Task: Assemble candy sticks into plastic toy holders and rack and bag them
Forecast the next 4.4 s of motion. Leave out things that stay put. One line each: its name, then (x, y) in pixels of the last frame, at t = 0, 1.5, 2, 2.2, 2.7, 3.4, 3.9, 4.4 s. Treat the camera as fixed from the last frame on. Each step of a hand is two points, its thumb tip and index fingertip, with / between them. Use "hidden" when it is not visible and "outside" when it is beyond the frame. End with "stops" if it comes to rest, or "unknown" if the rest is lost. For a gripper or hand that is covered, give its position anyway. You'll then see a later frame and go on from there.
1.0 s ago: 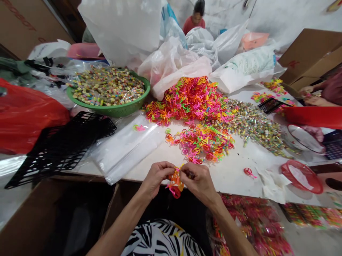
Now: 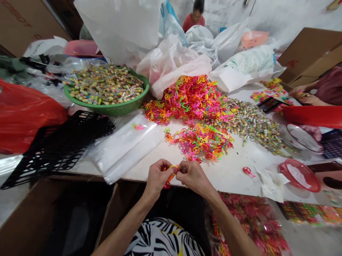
bunch of yellow, orange and red candy toys: (171, 176) (170, 173) (168, 165) (170, 161) (169, 160) (178, 168) (182, 171) hidden
left hand: (176, 167)/(172, 169) (172, 168)/(171, 167) (169, 165)/(170, 160) (169, 162)/(170, 159) (170, 162)/(168, 155) (179, 170)/(179, 165) (184, 172)/(182, 168) (183, 158)/(181, 143)
right hand: (178, 173)/(178, 177) (173, 171)/(176, 161) (173, 162)/(174, 161) (176, 151)/(177, 154) (180, 160)/(181, 157) (188, 167)/(187, 167) (186, 170)/(187, 170) (193, 165)/(197, 151)

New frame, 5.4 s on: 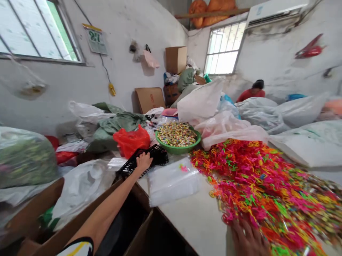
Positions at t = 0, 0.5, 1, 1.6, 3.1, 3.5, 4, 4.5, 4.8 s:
black plastic slotted rack: hidden hidden (149, 161) (201, 231) (217, 236) stops
bunch of yellow, orange and pink candy toys: hidden hidden (216, 210) (219, 206) (198, 208) (190, 210) (209, 199) (199, 225) (197, 234)
right hand: (236, 229)/(233, 221) (232, 223)/(234, 220) (225, 219)/(222, 215) (220, 215)/(221, 218) (194, 212)/(194, 215) (193, 213)/(191, 210) (208, 213)/(208, 212) (194, 228)/(193, 228) (193, 234)/(191, 240)

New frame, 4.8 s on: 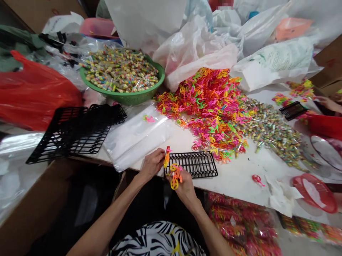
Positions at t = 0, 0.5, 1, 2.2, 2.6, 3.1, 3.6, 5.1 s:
black plastic slotted rack: (190, 165) (188, 168) (209, 173) stops
bunch of yellow, orange and pink candy toys: (175, 177) (166, 174) (175, 180) stops
bunch of pink and red candy toys: hidden (202, 147) (204, 156) (196, 150) (190, 169) (178, 169) (191, 165) (178, 181)
left hand: (164, 159)/(168, 159) (167, 157)/(170, 155) (181, 156)/(180, 142) (181, 157)/(181, 143) unknown
right hand: (170, 177)/(169, 181) (203, 161)/(197, 153) (198, 161)/(198, 161) (196, 157)/(196, 156) (178, 171)/(180, 172) (179, 173)/(176, 172) (186, 170)/(184, 168) (231, 160)/(228, 162)

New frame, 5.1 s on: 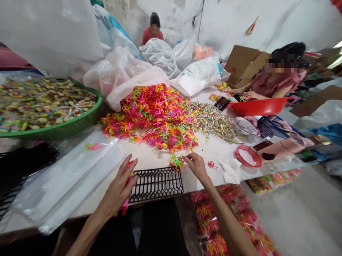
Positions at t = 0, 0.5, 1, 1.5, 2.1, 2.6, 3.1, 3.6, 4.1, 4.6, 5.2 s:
bunch of green candy toys: (177, 161) (166, 159) (139, 169) (136, 176) (131, 182) hidden hidden hidden hidden hidden hidden
bunch of orange and red candy toys: hidden hidden (176, 162) (176, 162) (186, 161) (158, 177) (152, 179) (137, 195) (134, 201) stops
bunch of pink, green and yellow candy toys: hidden hidden hidden hidden hidden hidden hidden hidden (192, 144) (150, 162) (139, 174)
left hand: (136, 177)/(138, 160) (135, 174)/(138, 158) (134, 173)/(137, 158) (137, 172)/(140, 159) (115, 176)/(127, 158) (136, 176)/(142, 163) (136, 176)/(141, 163) (141, 177)/(140, 162) (141, 176)/(144, 164) (139, 176)/(143, 163) (140, 177)/(143, 159)
right hand: (184, 157)/(184, 159) (174, 161)/(171, 162) (142, 174)/(139, 176) (145, 169)/(142, 166) (192, 160)/(191, 163) (159, 183)/(157, 184) (141, 190)/(149, 183) (139, 196)/(136, 188) (194, 142)/(196, 143) (156, 173)/(155, 168) (137, 171)/(136, 170)

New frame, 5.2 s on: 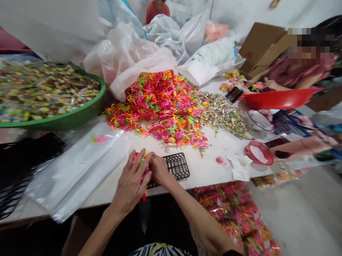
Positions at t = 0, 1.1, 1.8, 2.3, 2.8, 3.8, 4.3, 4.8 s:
bunch of pink, green and yellow candy toys: (147, 169) (146, 189) (147, 189) (147, 189) (147, 189) (147, 189) hidden hidden
bunch of orange, red and pink candy toys: hidden hidden (205, 150) (157, 160) (154, 157) (159, 176) (151, 186) (151, 186)
bunch of pink and yellow candy toys: hidden hidden hidden hidden hidden hidden (180, 140) (176, 147)
left hand: (148, 172)/(151, 155) (150, 172)/(152, 156) (151, 169)/(155, 155) (148, 168)/(155, 154) (150, 167)/(154, 153) (151, 166)/(155, 152) (154, 170)/(155, 152) (155, 170)/(156, 152)
right hand: (145, 166)/(144, 164) (148, 187)/(145, 186) (198, 157)/(197, 158) (154, 162)/(154, 164) (163, 155)/(160, 154) (159, 180)/(156, 181) (180, 135)/(179, 139) (173, 152)/(173, 151)

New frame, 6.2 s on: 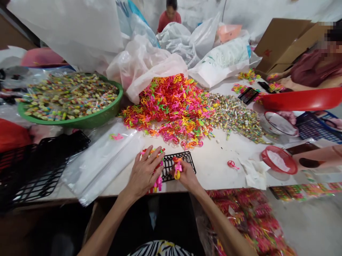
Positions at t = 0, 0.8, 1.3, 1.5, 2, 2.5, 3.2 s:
bunch of pink and yellow candy toys: (177, 169) (160, 183) (160, 183) (160, 183) (160, 183) (160, 183) hidden
bunch of orange and red candy toys: hidden (187, 143) (182, 148) (177, 152) (170, 153) (162, 159) hidden
bunch of pink and yellow candy toys: hidden hidden hidden hidden (192, 142) (195, 143) (175, 160)
right hand: (171, 170)/(174, 168) (191, 139)/(187, 141) (185, 152)/(183, 152) (171, 158)/(171, 157) (166, 157)/(167, 159) (204, 145)/(200, 146) (170, 171)/(172, 173)

